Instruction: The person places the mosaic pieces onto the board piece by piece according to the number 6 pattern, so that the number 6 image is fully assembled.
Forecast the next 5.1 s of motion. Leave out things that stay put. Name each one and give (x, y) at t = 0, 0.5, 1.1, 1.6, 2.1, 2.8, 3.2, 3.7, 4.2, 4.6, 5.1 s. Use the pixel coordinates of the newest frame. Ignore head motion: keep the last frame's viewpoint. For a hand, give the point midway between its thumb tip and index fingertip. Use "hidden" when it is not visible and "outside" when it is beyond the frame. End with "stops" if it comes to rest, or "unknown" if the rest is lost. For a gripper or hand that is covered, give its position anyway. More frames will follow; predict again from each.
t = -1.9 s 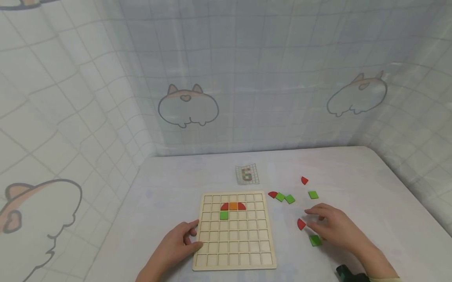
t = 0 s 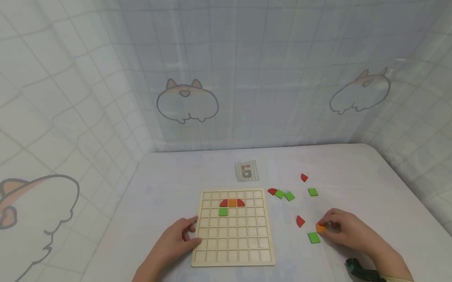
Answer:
orange square tile: (321, 229) (320, 226) (298, 216) (274, 211) (253, 208) (234, 214) (227, 219) (224, 221) stops
right hand: (316, 234) (314, 230) (292, 223) (269, 216) (247, 213) (227, 219) (220, 224) (216, 225) stops

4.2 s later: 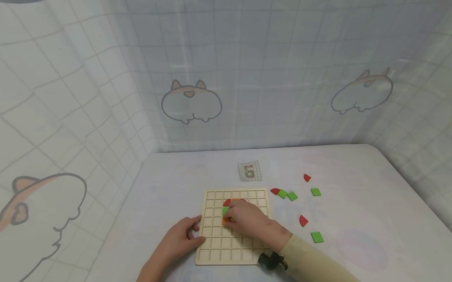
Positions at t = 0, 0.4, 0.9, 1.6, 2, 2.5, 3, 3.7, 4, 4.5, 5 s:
right hand: (219, 228) (219, 228) (221, 226) (241, 218) (256, 217) (278, 212) (287, 202) (288, 201) (289, 203) (289, 206) (289, 207)

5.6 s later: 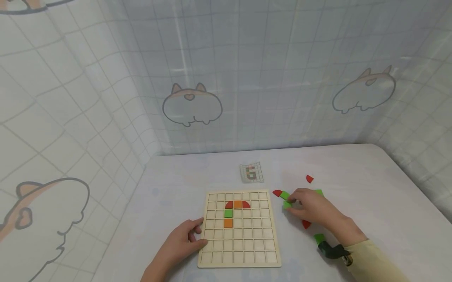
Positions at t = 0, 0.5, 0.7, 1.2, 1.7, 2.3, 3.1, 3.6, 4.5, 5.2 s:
green square tile: (287, 205) (277, 207) (272, 208) (260, 210) (250, 214) (242, 218) (238, 222) stops
right hand: (283, 210) (272, 212) (268, 213) (255, 215) (245, 217) (236, 224) (232, 226) (231, 227) (232, 228) (247, 218)

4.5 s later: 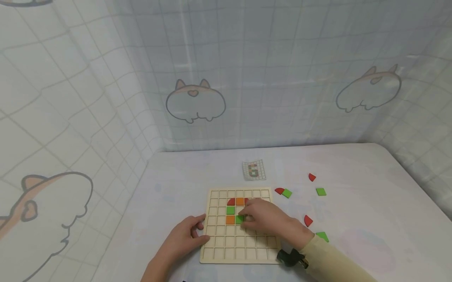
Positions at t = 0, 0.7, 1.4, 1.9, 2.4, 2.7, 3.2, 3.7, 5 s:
right hand: (234, 225) (249, 215) (279, 208) (292, 215) (301, 221) (300, 224) (299, 223) (297, 222) (293, 222)

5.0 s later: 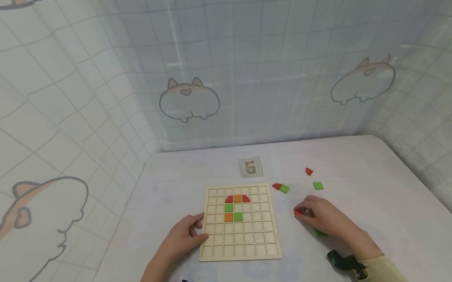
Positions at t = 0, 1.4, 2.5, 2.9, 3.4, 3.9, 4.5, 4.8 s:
red quarter-circle tile: (298, 212) (287, 206) (253, 210) (249, 214) (248, 215) stops
right hand: (291, 218) (281, 212) (246, 215) (242, 218) (241, 219) (239, 221) stops

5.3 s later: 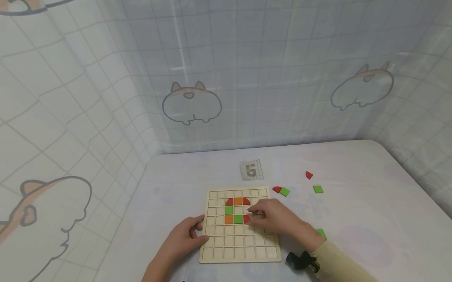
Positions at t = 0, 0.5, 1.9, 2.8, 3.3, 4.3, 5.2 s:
right hand: (243, 220) (257, 220) (292, 222) (303, 225) (309, 228) (313, 236) (313, 237)

